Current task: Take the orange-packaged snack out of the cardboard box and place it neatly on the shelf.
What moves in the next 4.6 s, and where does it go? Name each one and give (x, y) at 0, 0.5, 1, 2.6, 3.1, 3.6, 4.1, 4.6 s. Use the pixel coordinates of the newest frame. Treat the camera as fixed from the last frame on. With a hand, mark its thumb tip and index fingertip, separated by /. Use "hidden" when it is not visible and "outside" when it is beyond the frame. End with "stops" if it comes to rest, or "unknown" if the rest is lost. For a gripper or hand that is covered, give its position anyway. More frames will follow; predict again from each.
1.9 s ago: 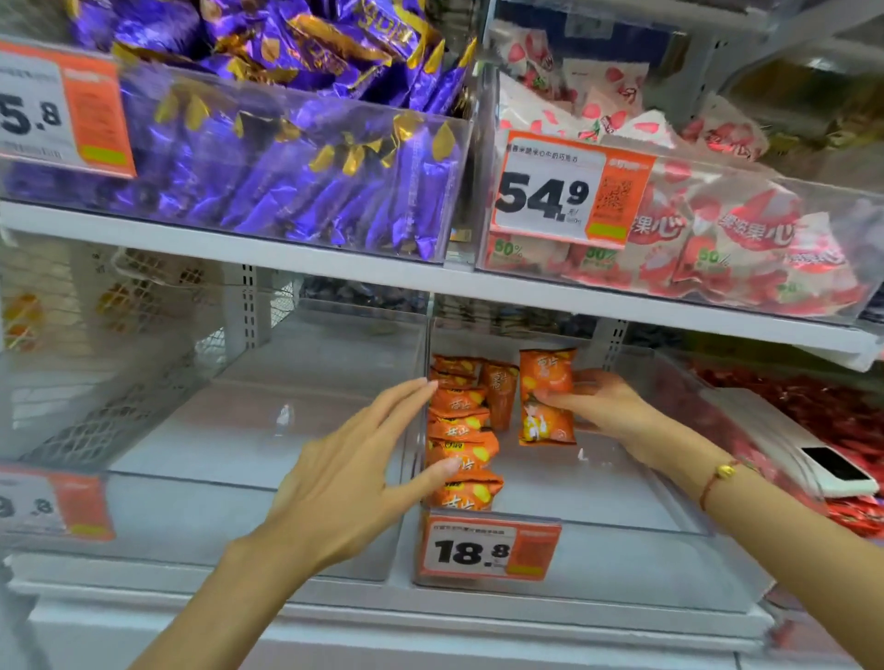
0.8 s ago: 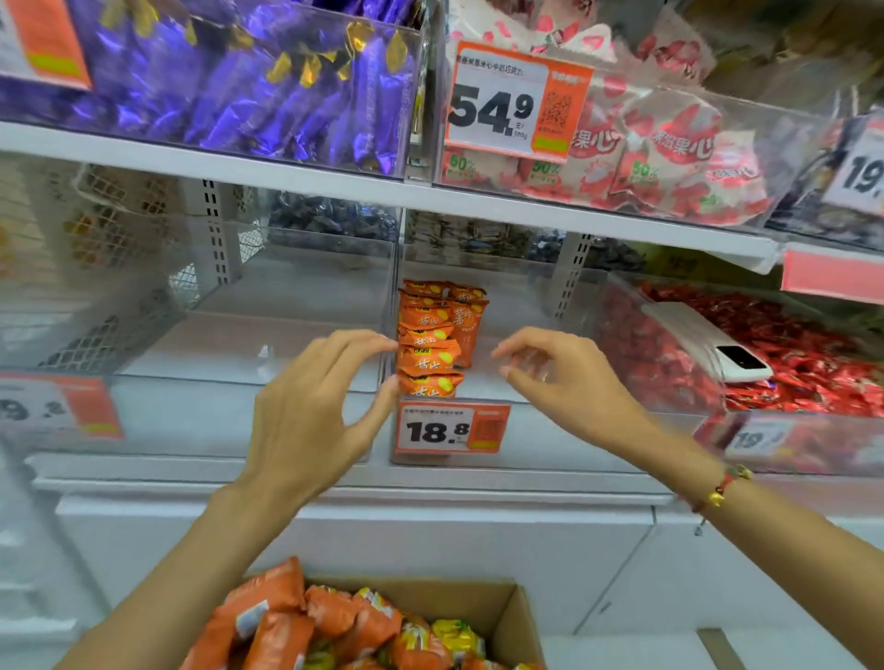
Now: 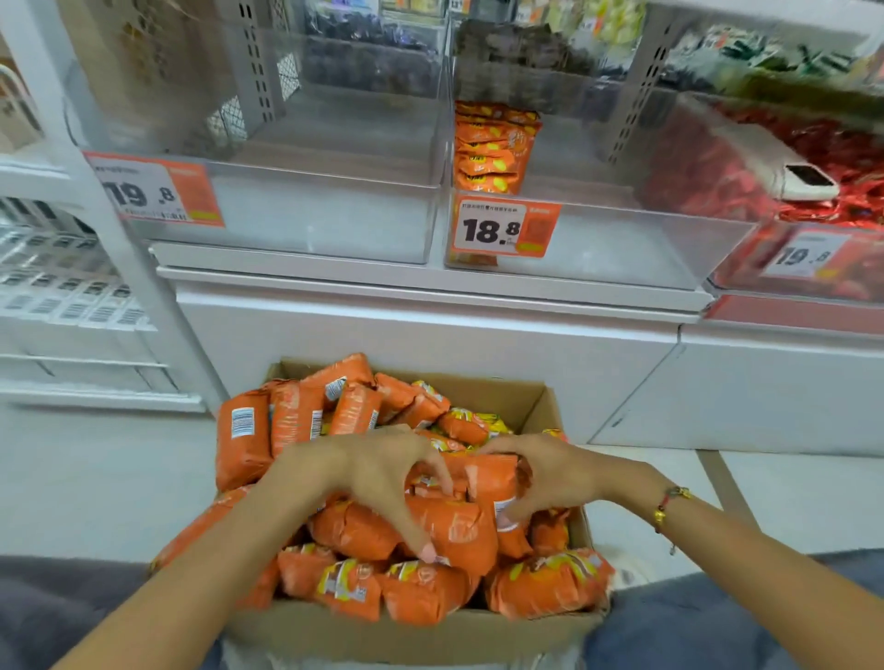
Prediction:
orange snack packet: (500, 500) (491, 381) (522, 323) (572, 120) (534, 111) (538, 104) (545, 60) (545, 60)
orange snack packet: (435, 448) (427, 346) (420, 329) hidden hidden (403, 115) (396, 92) (485, 25)
right hand: (494, 523)/(467, 459) (495, 368)/(486, 367) (489, 333)/(490, 332) (550, 179)/(553, 155) (511, 181)/(526, 125) (516, 173)/(526, 159) (538, 151)/(571, 125) (497, 50)/(470, 73)

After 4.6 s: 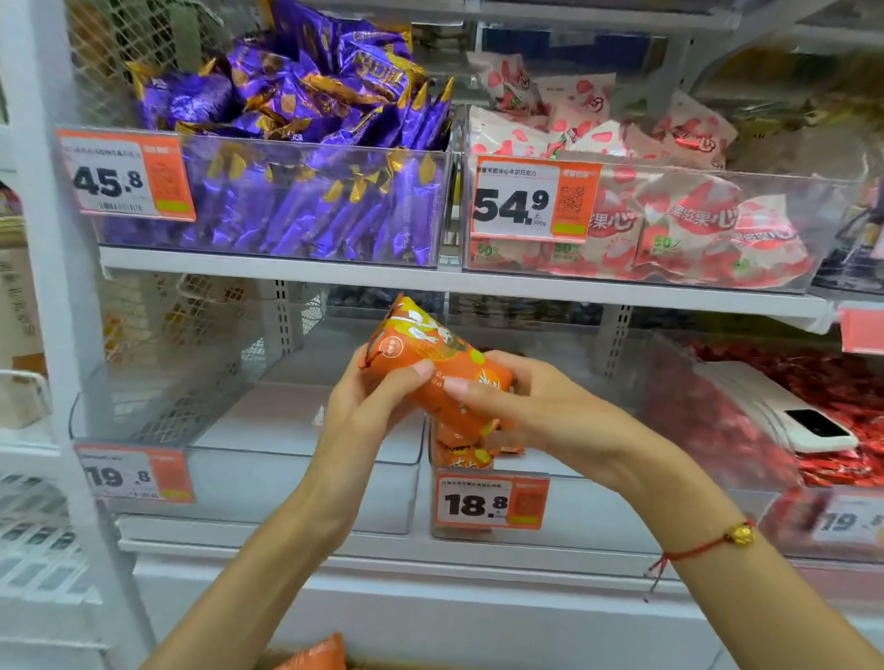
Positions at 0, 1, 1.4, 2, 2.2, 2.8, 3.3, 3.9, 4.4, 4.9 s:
orange snack packet: (435, 370) (523, 429) (519, 428) (517, 426) (514, 425) (518, 411) stops
left hand: (433, 371)/(430, 346) (471, 473)/(437, 364) (471, 474)/(436, 366) (468, 471)/(436, 365) (468, 471)/(435, 364) (366, 601)/(379, 557) outside outside/(391, 639) outside outside/(353, 663)
right hand: (448, 388)/(437, 378) (510, 434)/(537, 406) (508, 428)/(535, 416) (513, 436)/(519, 380) (512, 434)/(506, 388) (504, 608)/(489, 596) outside outside outside outside/(447, 650)

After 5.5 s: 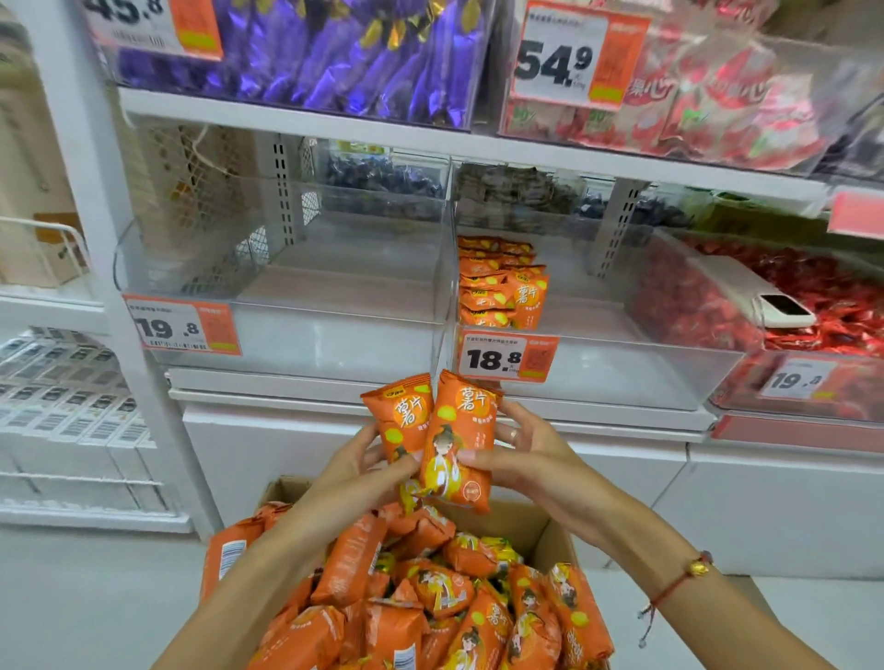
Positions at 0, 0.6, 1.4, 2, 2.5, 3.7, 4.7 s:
orange snack packet: (403, 435) (422, 241) (430, 251) (530, 236) (564, 284) (534, 315) (536, 311)
orange snack packet: (460, 441) (587, 279) (529, 314) (537, 295) stops
left hand: (428, 452)/(421, 418) (445, 265)/(426, 237) (439, 256)/(437, 240) (541, 269)/(525, 218) (491, 330)/(449, 257) (494, 320)/(450, 260) (410, 386)/(411, 356)
right hand: (451, 463)/(462, 396) (582, 284)/(596, 243) (526, 315)/(526, 294) (547, 220)/(533, 196) (582, 269)/(584, 257) (527, 292)/(530, 253) (512, 401)/(506, 387)

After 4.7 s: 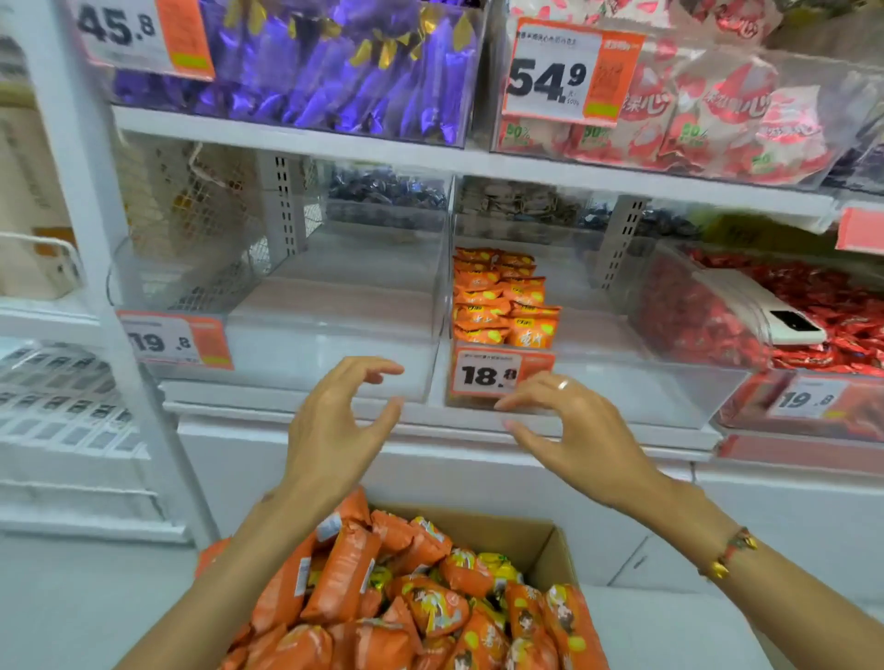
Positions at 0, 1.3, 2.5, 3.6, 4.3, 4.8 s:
orange snack packet: hidden (378, 509) (365, 511) (384, 384) (394, 250) (405, 273)
orange snack packet: hidden hidden (424, 492) (536, 369) (600, 265) (551, 278)
left hand: (400, 405)/(402, 374) (356, 481)/(356, 499) (377, 496)/(356, 488) (401, 369)/(386, 361) (401, 230)/(399, 223) (417, 257)/(413, 247)
right hand: (505, 421)/(499, 406) (407, 539)/(395, 491) (440, 443)/(468, 440) (549, 351)/(526, 363) (591, 279)/(606, 263) (543, 286)/(564, 266)

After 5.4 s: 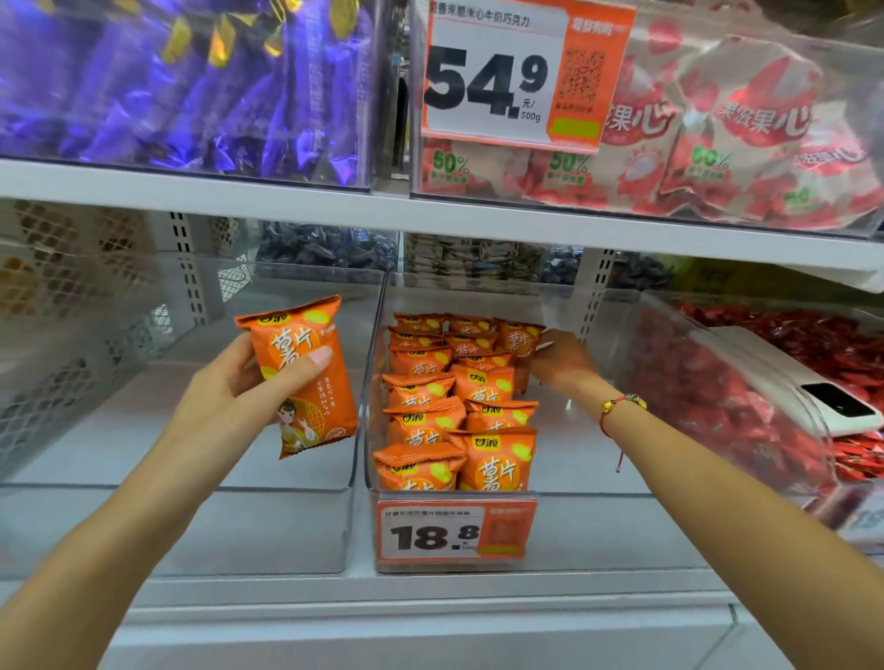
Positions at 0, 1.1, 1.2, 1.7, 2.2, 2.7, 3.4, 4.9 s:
orange snack packet: (300, 374) (305, 376) (304, 374) (309, 377) (298, 351) (580, 349) (520, 369) (511, 368)
left hand: (322, 350)/(317, 333) (328, 353)/(319, 339) (328, 353)/(320, 341) (330, 358)/(318, 345) (333, 323)/(293, 311) (404, 341)/(389, 307) (394, 378)/(385, 333) (402, 369)/(368, 318)
right hand: (508, 358)/(520, 352) (505, 347)/(524, 347) (507, 346)/(524, 347) (516, 365)/(542, 346) (401, 402)/(406, 319) (567, 360)/(554, 362) (516, 383)/(532, 375) (558, 401)/(546, 366)

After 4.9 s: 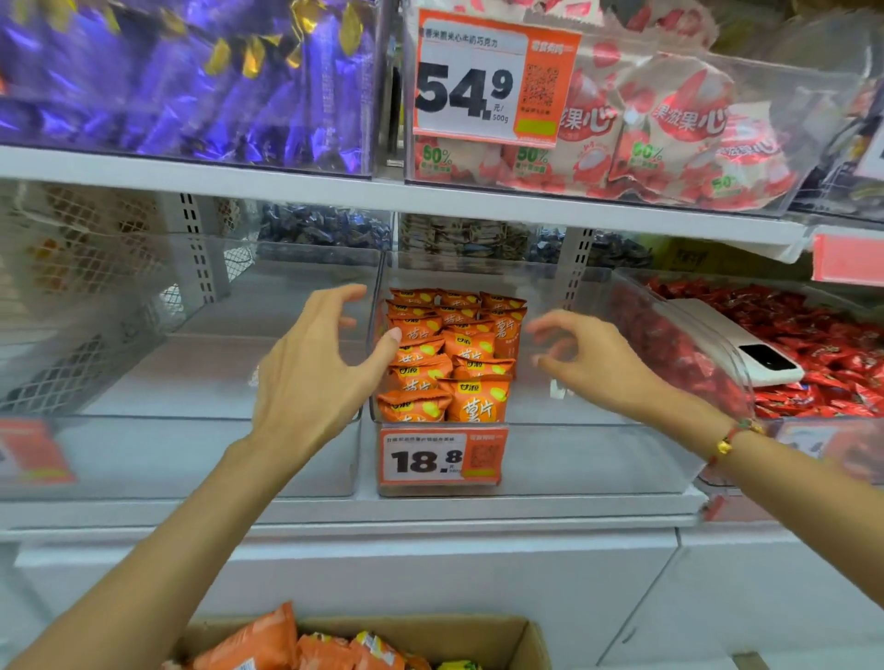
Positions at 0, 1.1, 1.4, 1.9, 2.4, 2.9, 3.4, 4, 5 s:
orange snack packet: hidden outside (419, 659) outside outside outside (228, 434) (296, 333) (301, 335)
orange snack packet: hidden outside outside outside outside outside (482, 511) (538, 342) (514, 359)
left hand: (398, 327)/(369, 285) outside outside (314, 661)/(311, 644) (316, 665)/(316, 646) outside/(315, 644) (262, 437)/(256, 406) (308, 317)/(308, 310) (331, 334)/(318, 303)
right hand: (532, 359)/(522, 329) outside outside/(445, 636) outside outside outside (480, 513)/(453, 477) (516, 343)/(542, 339) (521, 326)/(549, 287)

